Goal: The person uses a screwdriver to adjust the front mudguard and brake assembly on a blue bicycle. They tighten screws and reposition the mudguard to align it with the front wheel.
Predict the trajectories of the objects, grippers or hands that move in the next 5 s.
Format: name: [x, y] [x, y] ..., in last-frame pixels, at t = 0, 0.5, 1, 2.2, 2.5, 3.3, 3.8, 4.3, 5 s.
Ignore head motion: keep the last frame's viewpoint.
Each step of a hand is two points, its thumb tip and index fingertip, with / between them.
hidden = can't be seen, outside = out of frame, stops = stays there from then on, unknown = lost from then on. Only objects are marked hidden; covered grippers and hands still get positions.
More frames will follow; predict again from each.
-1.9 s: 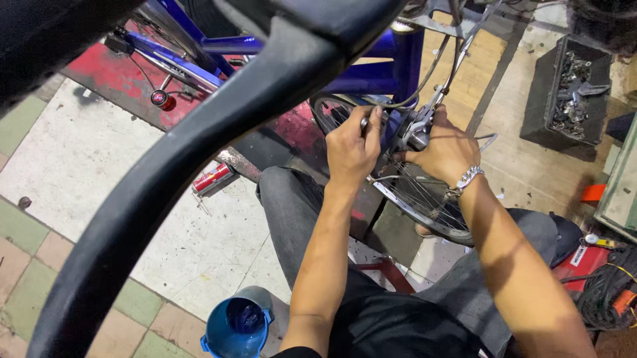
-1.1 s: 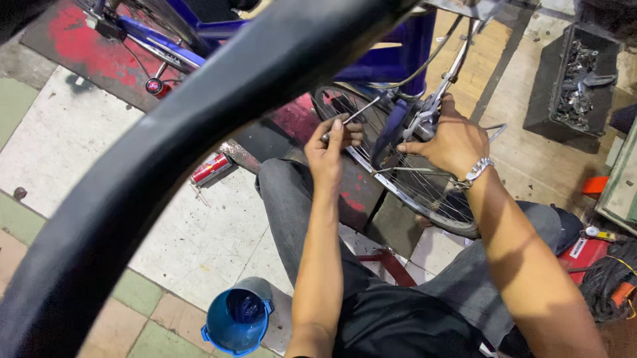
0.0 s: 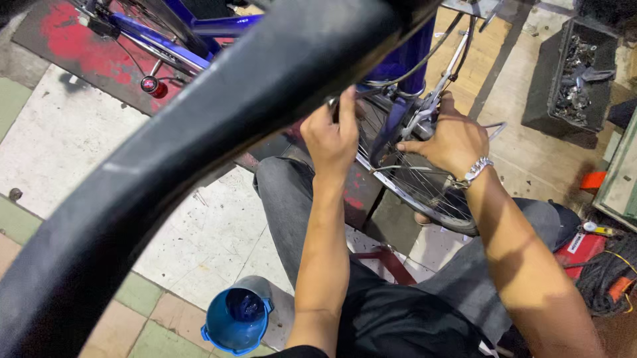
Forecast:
small steel wrench: [333, 105] [349, 114] [334, 133] [539, 67] [541, 47] [582, 100] [556, 91] [498, 48] [567, 65]
red plastic stool: [386, 265] [386, 265] [386, 265] [386, 265] [386, 265] [410, 262] [461, 247] [469, 213] [473, 248]
blue bicycle: [411, 68] [411, 68] [405, 61] outside stops
left hand: [352, 91]/[354, 92] [330, 113]/[337, 117] [347, 119]/[340, 143] [524, 113]/[516, 107] [527, 64]/[526, 55] [493, 246]/[467, 264] [512, 205]/[482, 225] [497, 172]/[481, 196] [475, 199]/[464, 225]
right hand: [399, 152]/[454, 94] [399, 151]/[450, 99] [399, 151]/[440, 99] [551, 79]/[543, 77] [558, 53]/[543, 69] [594, 107]/[585, 121] [567, 91]/[561, 107] [515, 46]/[501, 49] [580, 70]/[568, 75]

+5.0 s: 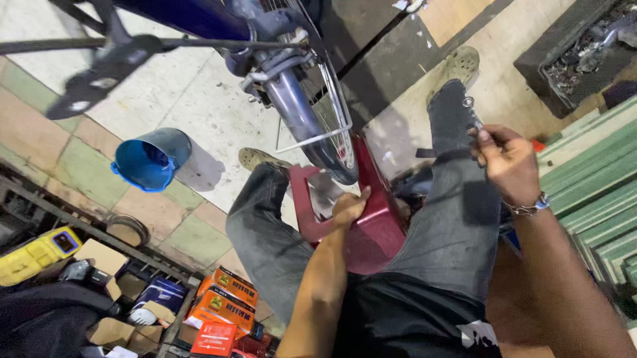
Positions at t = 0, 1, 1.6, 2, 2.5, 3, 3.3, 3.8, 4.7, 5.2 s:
small steel wrench: [477, 121] [369, 47] [330, 53] [313, 56] [323, 44] [328, 40] [318, 47] [311, 54] [310, 37] [357, 27]
red plastic stool: [356, 219] [367, 154] stops
blue bicycle: [209, 20] [209, 20] [209, 20] [191, 7] outside outside outside outside outside outside
left hand: [369, 187]/[357, 200] [348, 171]/[350, 163] [238, 97]/[230, 87] [242, 70]/[203, 67] [261, 162]/[260, 151] [240, 69]/[263, 65] [251, 83]/[275, 60] [252, 71]/[276, 67] [259, 77]/[283, 62] [256, 75]/[280, 61]
right hand: [480, 134]/[471, 132] [379, 56]/[378, 44] [339, 57]/[339, 47] [321, 57]/[321, 49] [332, 47]/[333, 39] [337, 46]/[337, 39] [331, 52]/[334, 42] [325, 56]/[328, 45] [324, 35]/[319, 20] [323, 43]/[330, 64]

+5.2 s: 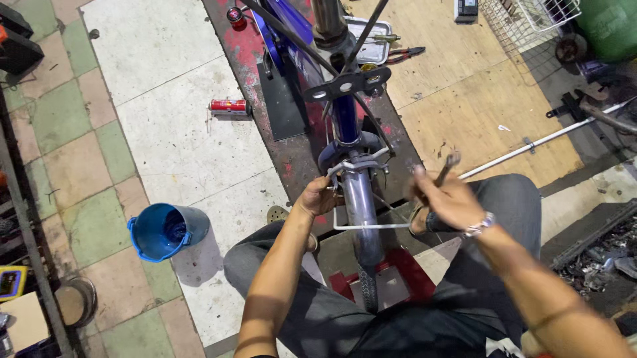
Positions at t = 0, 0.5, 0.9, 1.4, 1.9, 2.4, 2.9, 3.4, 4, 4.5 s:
small steel wrench: [445, 171] [413, 153] [413, 155] [406, 169] [387, 176] [387, 172] [388, 177] stops
right hand: [414, 173]/[412, 189] [385, 170]/[385, 180] [385, 170]/[385, 180] [382, 176]/[383, 166] [387, 179]/[384, 179] [396, 180]/[388, 172] [390, 181]/[389, 176] [395, 180]/[390, 175] [394, 184]/[383, 168] [392, 185]/[393, 190]

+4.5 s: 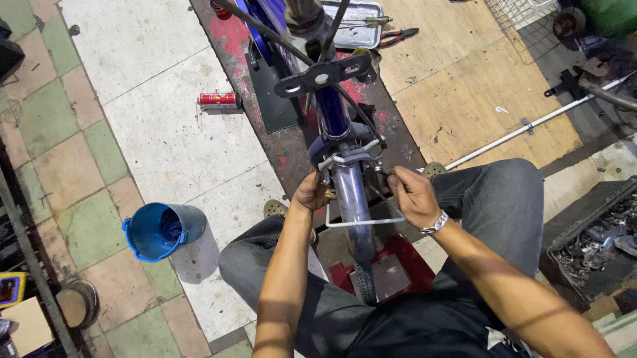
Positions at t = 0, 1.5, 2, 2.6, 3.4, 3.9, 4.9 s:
small steel wrench: [385, 173] [399, 160] [380, 171] [404, 167] [381, 179] [404, 161] [396, 160]
right hand: [391, 176]/[393, 181] [421, 166]/[413, 155] [379, 188]/[377, 177] [436, 171]/[418, 155] [386, 189]/[381, 180] [432, 169]/[422, 152] [412, 165]/[408, 157]

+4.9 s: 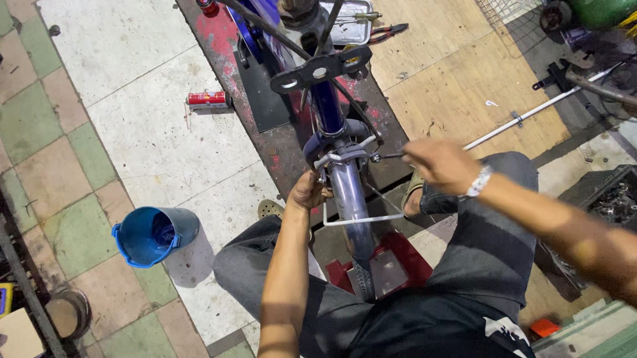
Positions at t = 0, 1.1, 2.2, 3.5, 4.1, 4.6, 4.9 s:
small steel wrench: [392, 156] [400, 157] [395, 168] [388, 164] [411, 150] [408, 143] [402, 145]
blue bicycle: [327, 109] [325, 108] [326, 104] [323, 100] [336, 99] stops
left hand: [310, 176]/[331, 161] [309, 174]/[329, 161] [311, 172]/[329, 159] [313, 168]/[328, 166] [360, 137]/[307, 120] [356, 138]/[327, 148] [358, 139]/[325, 152]
right hand: [409, 161]/[404, 152] [434, 158]/[418, 143] [406, 173]/[419, 173] [397, 168]/[395, 168] [419, 150]/[445, 147] [417, 145]/[436, 140] [414, 144]/[432, 142]

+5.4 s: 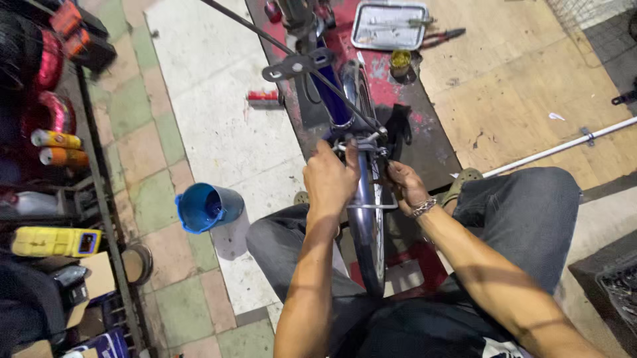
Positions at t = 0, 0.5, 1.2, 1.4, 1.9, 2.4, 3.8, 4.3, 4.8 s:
small steel wrench: [388, 159] [402, 155] [402, 148] [399, 150] [408, 161] [429, 215] [326, 239] [336, 217] [390, 222]
red plastic stool: [400, 272] [400, 272] [400, 272] [400, 272] [400, 272] [400, 272] [367, 290] [357, 326] [369, 296]
blue bicycle: [334, 101] [332, 92] [330, 102] [330, 100] [325, 102] [356, 84] [346, 124] stops
left hand: [355, 140]/[329, 151] [355, 136]/[327, 147] [352, 141]/[328, 154] [352, 141]/[328, 153] [307, 171]/[303, 157] [414, 267]/[397, 246] [335, 239]/[342, 244] [354, 220]/[356, 215] [400, 203]/[404, 205]
right hand: [391, 167]/[384, 167] [415, 157]/[426, 157] [412, 151]/[429, 150] [415, 154]/[428, 153] [414, 173]/[414, 183] [428, 228]/[418, 232] [361, 307]/[371, 302] [340, 314]/[345, 314] [408, 251]/[427, 245]

